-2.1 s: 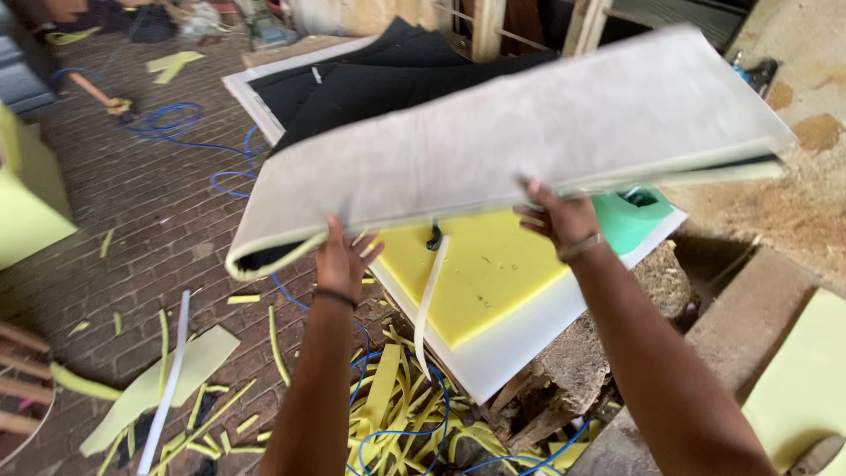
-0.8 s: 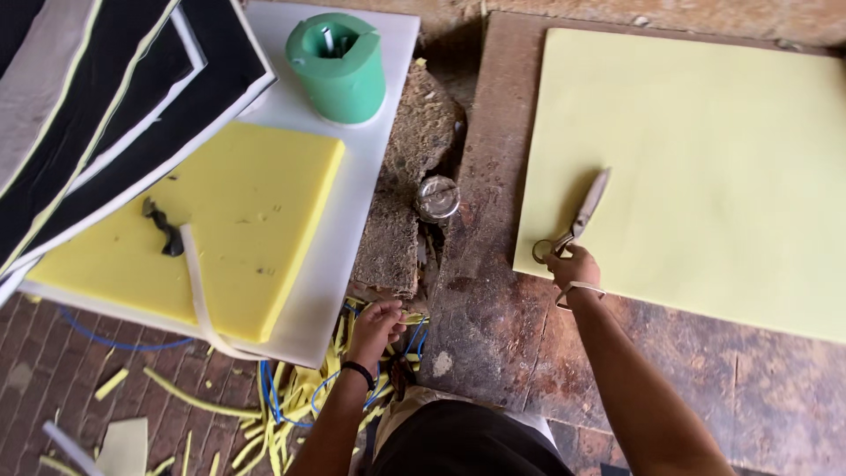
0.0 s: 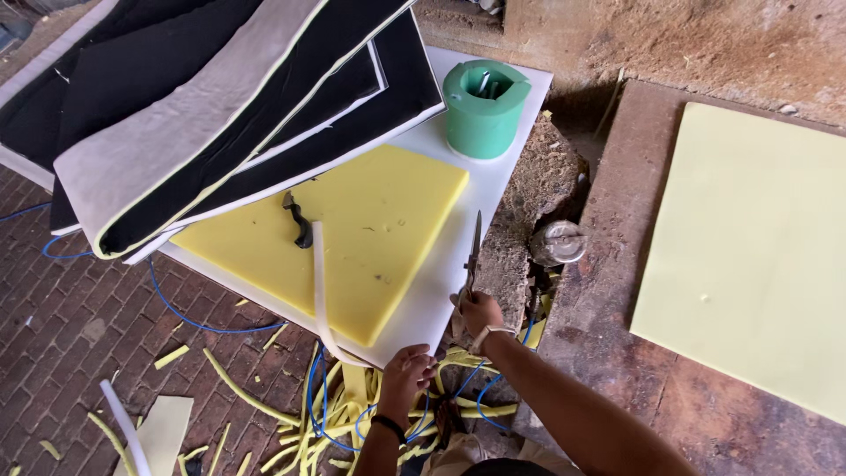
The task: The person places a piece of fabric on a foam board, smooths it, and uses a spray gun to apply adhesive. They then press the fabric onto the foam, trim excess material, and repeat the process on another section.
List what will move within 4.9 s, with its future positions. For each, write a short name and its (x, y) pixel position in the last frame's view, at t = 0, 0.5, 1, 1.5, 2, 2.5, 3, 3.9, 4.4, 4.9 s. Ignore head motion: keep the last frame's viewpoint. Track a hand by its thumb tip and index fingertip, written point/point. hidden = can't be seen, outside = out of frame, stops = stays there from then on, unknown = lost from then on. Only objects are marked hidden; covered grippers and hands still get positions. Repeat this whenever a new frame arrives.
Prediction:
large metal scissors: (472, 268) (439, 228) stops
large pale yellow foam sheet: (753, 258) (753, 258) (753, 258) (753, 258) (753, 258) outside outside outside outside outside
left hand: (424, 358)/(426, 349) (433, 359)/(438, 351) (600, 399)/(604, 394) outside (806, 355)/(791, 360) (813, 330)/(792, 323) (782, 372)/(761, 369) (671, 387)/(652, 387) (636, 375)/(617, 373) (676, 378)/(655, 372)
right hand: (453, 297)/(459, 307) (488, 347)/(484, 343) outside outside outside outside outside outside outside outside

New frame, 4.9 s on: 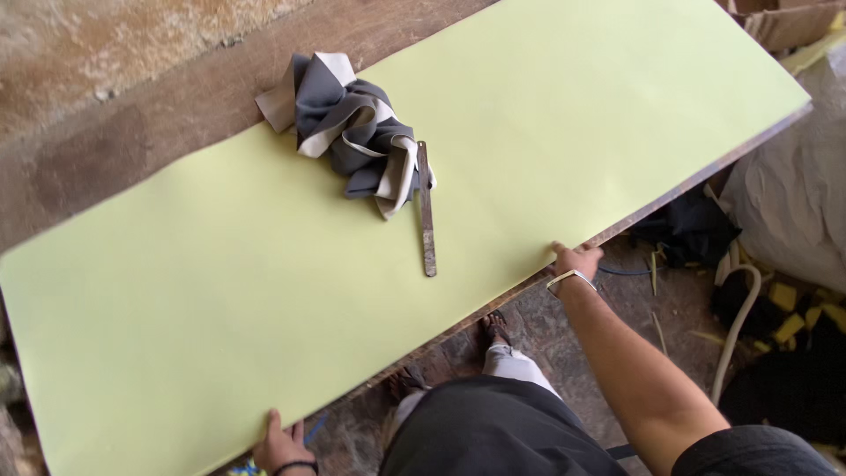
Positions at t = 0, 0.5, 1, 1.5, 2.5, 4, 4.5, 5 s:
large pale yellow foam sheet: (390, 218) (427, 211) stops
metal ruler: (426, 209) (426, 209) (447, 216) (378, 248) (256, 235) stops
long grey fabric strip with pale reverse: (350, 132) (350, 132) (350, 132) (350, 132) (391, 171) (456, 206) (479, 227) (478, 270)
left hand: (269, 407)/(268, 407) (300, 431)/(276, 446) (369, 324)/(347, 306) (319, 286)/(283, 268) (330, 297)/(289, 264) (250, 401)/(234, 400) (294, 381)/(281, 374) outside/(224, 468)
right hand: (557, 243)/(585, 243) (479, 255)/(478, 246) (449, 236)/(457, 226) (391, 255)/(393, 246) (420, 248)/(422, 233) (610, 91)/(604, 93) (438, 305)/(432, 303) (434, 306)/(435, 317)

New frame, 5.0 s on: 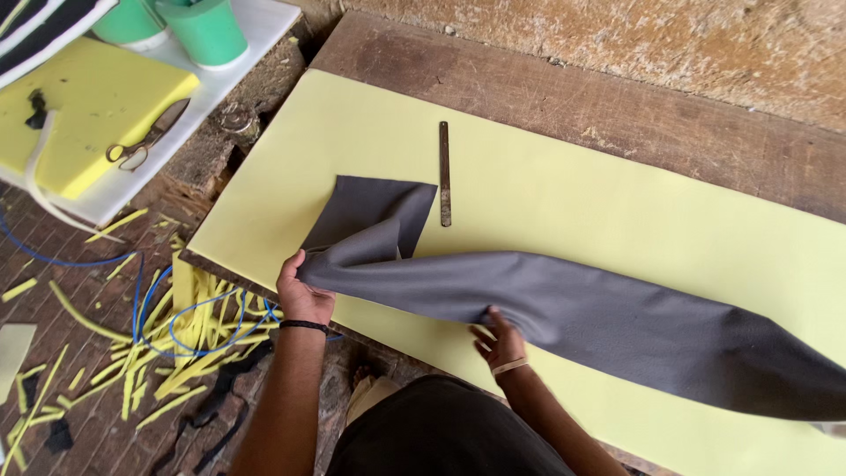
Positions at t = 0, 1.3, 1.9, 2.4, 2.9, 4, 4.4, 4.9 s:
long grey fabric strip with pale reverse: (555, 301) (479, 279) (512, 290) (464, 271) (459, 270) (465, 298) stops
left hand: (298, 253)/(305, 250) (318, 192)/(292, 165) (273, 264)/(256, 238) (240, 198)/(244, 203) (235, 198)/(237, 200) (227, 218)/(226, 220) (227, 221)/(223, 222) (229, 217)/(223, 214)
right hand: (494, 308)/(485, 316) (590, 257)/(571, 251) (412, 290)/(410, 292) (336, 291)/(351, 297) (391, 277)/(390, 288) (381, 324)/(383, 330) (383, 318)/(384, 323) (379, 326)/(381, 334)

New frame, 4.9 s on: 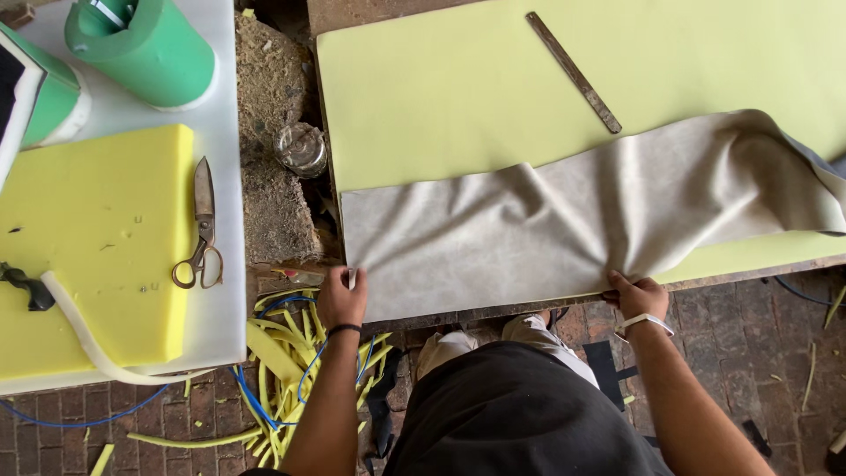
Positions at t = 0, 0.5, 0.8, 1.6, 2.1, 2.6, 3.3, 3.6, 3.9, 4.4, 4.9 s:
long grey fabric strip with pale reverse: (628, 198) (629, 212) (645, 220) (664, 210) (665, 213) (674, 212) (638, 226) stops
left hand: (363, 270)/(349, 271) (348, 217)/(334, 214) (432, 242)/(410, 213) (557, 238)/(544, 197) (664, 249)/(647, 214) (622, 245)/(617, 205) (533, 254)/(514, 220) (460, 236)/(440, 202) (409, 238)/(387, 206) (527, 255)/(518, 213) (678, 229)/(675, 185)
right hand: (615, 273)/(618, 281) (606, 281)/(609, 290) (604, 284)/(606, 293) (735, 252)/(738, 249) (738, 256)/(739, 252) (739, 200)/(742, 183) (630, 208)/(632, 183) (522, 268)/(515, 229) (523, 267)/(521, 230) (577, 287)/(574, 274) (751, 293)/(741, 288)

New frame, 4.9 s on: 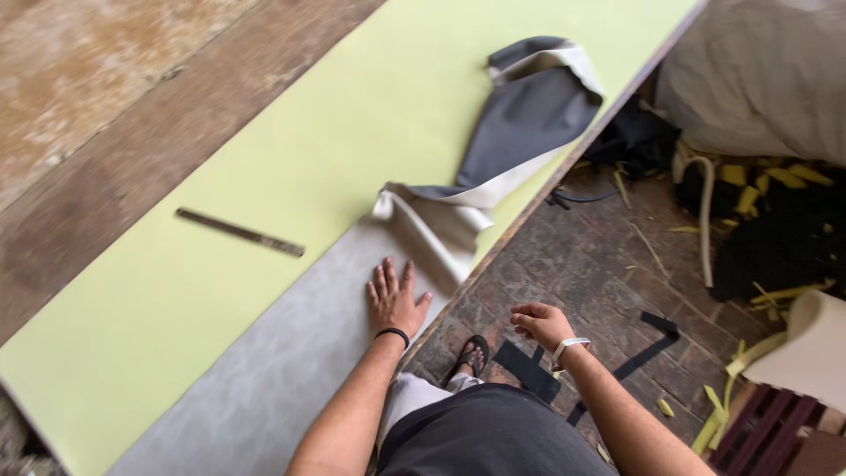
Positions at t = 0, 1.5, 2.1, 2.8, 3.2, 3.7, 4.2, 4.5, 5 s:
long grey fabric strip with pale reverse: (416, 238) (497, 166) (627, 43) (576, 111) (614, 65) (552, 136) (606, 97) (589, 113) (584, 117)
left hand: (428, 295)/(407, 260) (545, 65)/(537, 65) outside (663, 69)/(665, 82) (697, 39)/(681, 45) (699, 74)/(697, 77) (721, 48)/(717, 56) (712, 58)/(711, 64) (718, 53)/(724, 63)
right hand: (515, 316)/(514, 310) (715, 160)/(706, 160) outside (663, 12)/(653, 20) outside (661, 18)/(647, 22) outside outside outside

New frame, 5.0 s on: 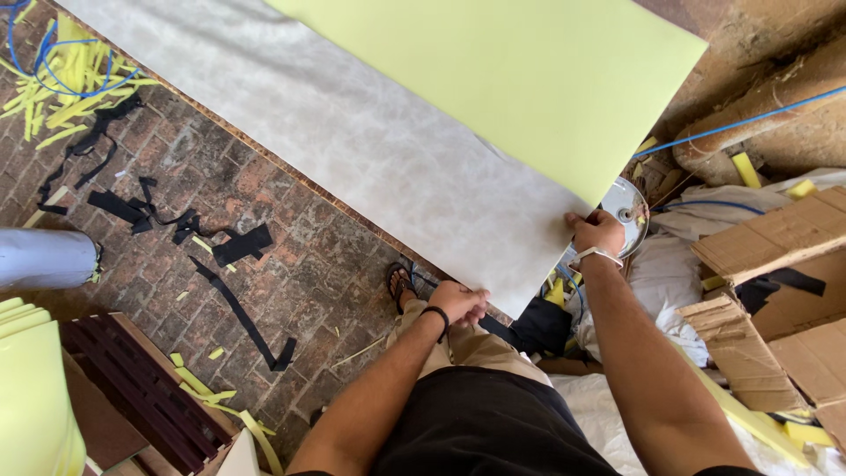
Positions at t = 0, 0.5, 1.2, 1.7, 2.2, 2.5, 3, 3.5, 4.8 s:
long grey fabric strip with pale reverse: (350, 132) (339, 185) stops
left hand: (488, 294)/(484, 307) (363, 256)/(370, 257) (252, 207)/(260, 212) (219, 176)/(224, 174) (237, 100)/(249, 80) (185, 15)/outside (171, 32)/(191, 9) outside outside
right hand: (568, 216)/(580, 220) (514, 211)/(520, 189) (336, 174)/(339, 152) (258, 108)/(286, 79) (243, 62)/(271, 37) (234, 49)/(268, 34) (197, 2)/(244, 4) outside outside

